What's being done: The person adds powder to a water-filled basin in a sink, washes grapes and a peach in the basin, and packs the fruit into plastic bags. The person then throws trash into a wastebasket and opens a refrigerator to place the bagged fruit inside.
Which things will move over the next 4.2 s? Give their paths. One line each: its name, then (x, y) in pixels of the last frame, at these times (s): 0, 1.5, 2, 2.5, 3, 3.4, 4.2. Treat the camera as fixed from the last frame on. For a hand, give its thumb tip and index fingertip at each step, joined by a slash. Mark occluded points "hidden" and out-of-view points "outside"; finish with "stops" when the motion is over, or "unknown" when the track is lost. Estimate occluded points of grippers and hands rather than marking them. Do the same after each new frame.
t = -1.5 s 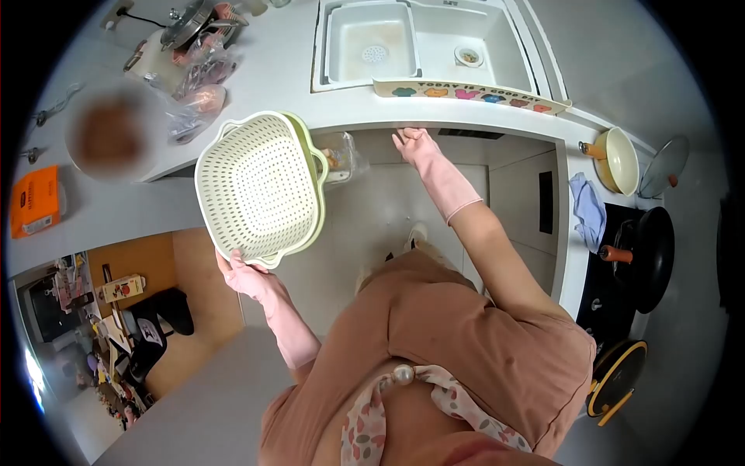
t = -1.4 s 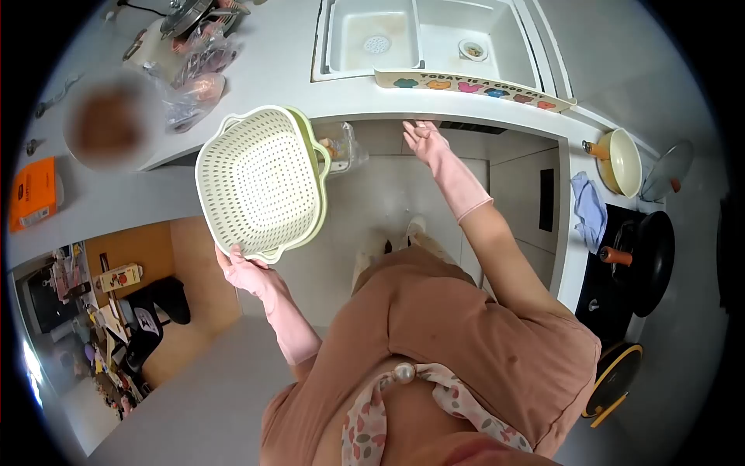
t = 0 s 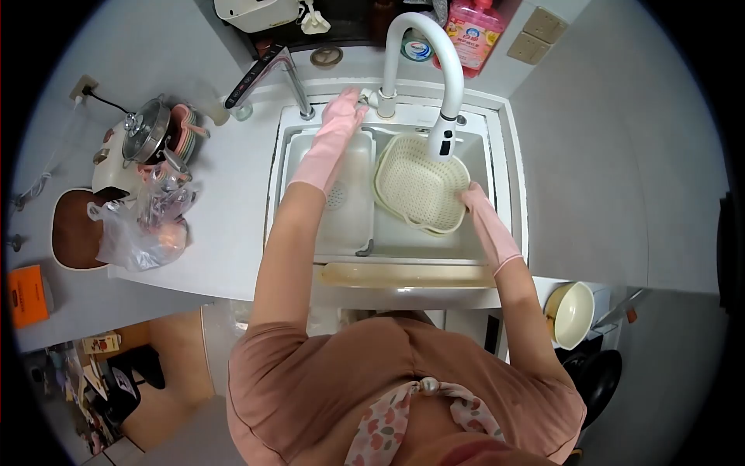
white perforated colander: (424, 183) (446, 194) (441, 198) (440, 191) (440, 194) (418, 187) (403, 189)
green plastic basin: (384, 190) (419, 235) stops
left hand: (362, 106)/(356, 94) (416, 197)/(423, 188) (398, 207)/(408, 201) (404, 161)/(405, 169) (397, 155)/(408, 161) (387, 158)/(396, 160) (353, 167)/(367, 167)
right hand: (457, 195)/(458, 188) (438, 190)/(442, 170) (412, 212)/(413, 200) (471, 190)/(464, 194) (493, 177)/(482, 170) (440, 163)/(444, 151) (451, 176)/(451, 179)

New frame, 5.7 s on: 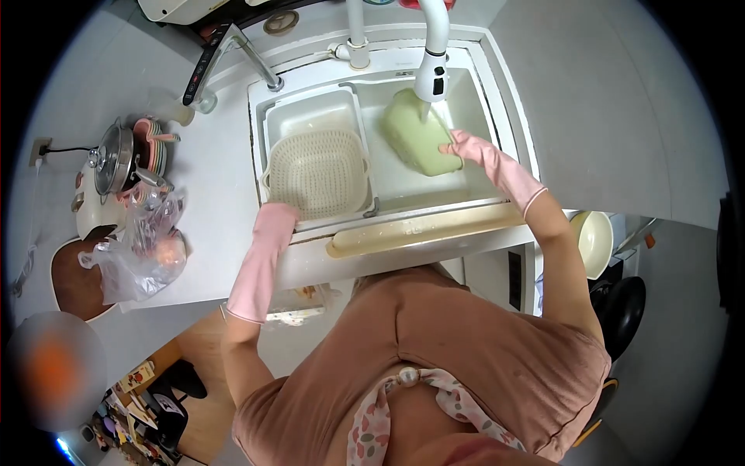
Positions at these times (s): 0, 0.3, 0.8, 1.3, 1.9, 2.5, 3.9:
green plastic basin: (419, 134) (424, 146) (442, 146) (442, 125) (440, 141) (448, 137) (440, 144)
left hand: (293, 221)/(293, 214) (324, 183)/(316, 164) (393, 126)/(394, 139) (390, 131)/(387, 123) (389, 144)/(395, 146) (394, 149)/(401, 143) (312, 71)/(311, 63)
right hand: (442, 150)/(433, 145) (445, 165)/(433, 156) (449, 195)/(444, 197) (414, 164)/(404, 158) (437, 174)/(423, 169) (455, 168)/(443, 170) (450, 158)/(456, 159)

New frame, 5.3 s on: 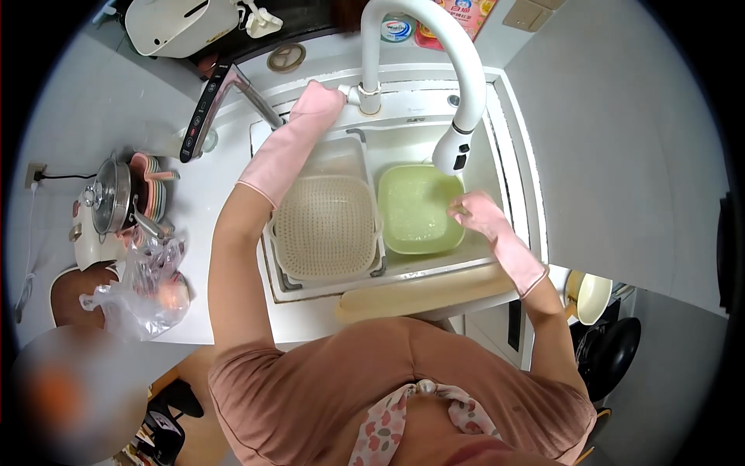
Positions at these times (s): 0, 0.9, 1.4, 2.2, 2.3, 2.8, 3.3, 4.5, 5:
pull-out wire spice drawer: hidden hidden hidden (486, 434) (487, 434) (468, 443) (450, 418) stops
glass seasoning jar: hidden hidden hidden hidden hidden outside (467, 448) (507, 428) (433, 316)
beige jar lid with spoon: hidden hidden hidden hidden hidden outside hidden (507, 410) (456, 323)
left hand: (338, 90)/(325, 96) (329, 61)/(318, 60) (348, 217)/(347, 191) (487, 423)/(481, 406) (489, 435)/(484, 418) (480, 418)/(481, 410) (473, 414)/(473, 407) (499, 438)/(521, 420) (445, 344)/(436, 302)
right hand: (455, 214)/(455, 207) (439, 224)/(443, 214) (492, 374)/(508, 359) (505, 445)/(507, 444) (505, 444)/(505, 447) (471, 463)/(469, 461) (460, 450)/(468, 450) (502, 453)/(530, 437) (462, 377)/(473, 368)

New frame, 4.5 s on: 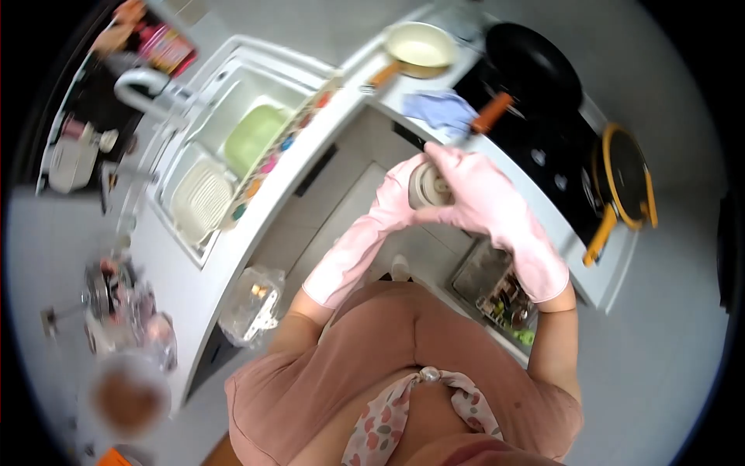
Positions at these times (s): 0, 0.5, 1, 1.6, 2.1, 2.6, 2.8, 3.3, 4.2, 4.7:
glass seasoning jar: (427, 186) (229, 160) (203, 146) (198, 158) (206, 157) (191, 174) (210, 163) (369, 173) (544, 318) hidden
beige jar lid with spoon: (435, 185) (225, 144) (216, 129) (198, 114) (219, 128) (211, 116) (217, 112) (386, 174) hidden hidden
left hand: (441, 210)/(435, 165) (238, 163)/(208, 147) (211, 148)/(184, 138) (211, 159)/(187, 150) (218, 158)/(193, 150) (205, 172)/(181, 167) (220, 169)/(199, 154) (374, 204)/(377, 154) (497, 298)/(500, 287) (471, 214)/(468, 186)
right hand: (434, 206)/(439, 153) (202, 148)/(211, 139) (199, 119)/(208, 121) (192, 112)/(195, 110) (207, 118)/(214, 120) (209, 113)/(211, 111) (196, 116)/(204, 111) (370, 176)/(379, 166) (538, 325)/(549, 317) (531, 316)/(540, 309)

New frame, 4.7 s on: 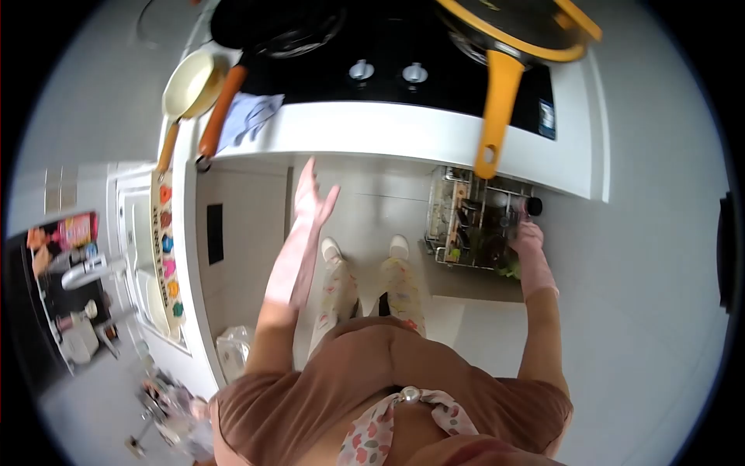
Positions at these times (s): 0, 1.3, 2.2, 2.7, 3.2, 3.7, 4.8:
red and white starch packet: hidden hidden (369, 196) (164, 285) (134, 251) (137, 233) (134, 237)
left hand: (337, 189)/(314, 164) (359, 278)/(373, 271) (282, 277)/(277, 265) (157, 309)/(170, 279) (130, 271)/(139, 259) (131, 252)/(137, 242) (131, 254)/(136, 245)
right hand: (513, 242)/(522, 228) (416, 251)/(437, 228) (384, 194)/(380, 198) (148, 259)/(155, 257) (126, 247)/(130, 239) (137, 233)/(141, 228) (133, 232)/(134, 235)

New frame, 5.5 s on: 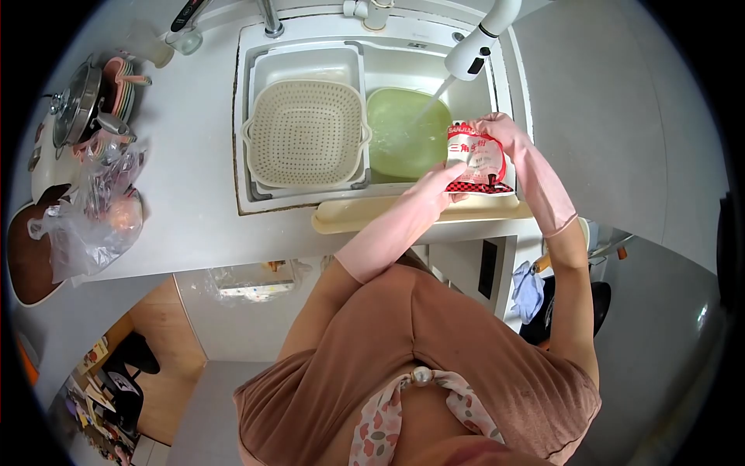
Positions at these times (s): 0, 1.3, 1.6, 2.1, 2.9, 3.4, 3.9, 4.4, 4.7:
white faucet lever: (353, 8) (353, 8) (353, 8) (353, 8) (355, 4) (402, 40) (392, 45) (378, 51) (366, 58)
red and white starch packet: (476, 157) (477, 169) (473, 174) (494, 188) (514, 414) (438, 357) hidden hidden hidden
left hand: (466, 164)/(466, 162) (464, 172)/(466, 168) (461, 174)/(461, 169) (441, 188)/(455, 159) outside (383, 38)/(373, 40) (415, 274)/(409, 268) (405, 333)/(406, 324) (261, 316)/(273, 303)
right hand: (475, 131)/(470, 129) (477, 138)/(474, 138) (479, 134)/(476, 137) (534, 189)/(534, 182) (524, 434)/(516, 433) (449, 367)/(443, 369) (464, 346)/(460, 344) (456, 358)/(448, 352) (466, 256)/(475, 237)

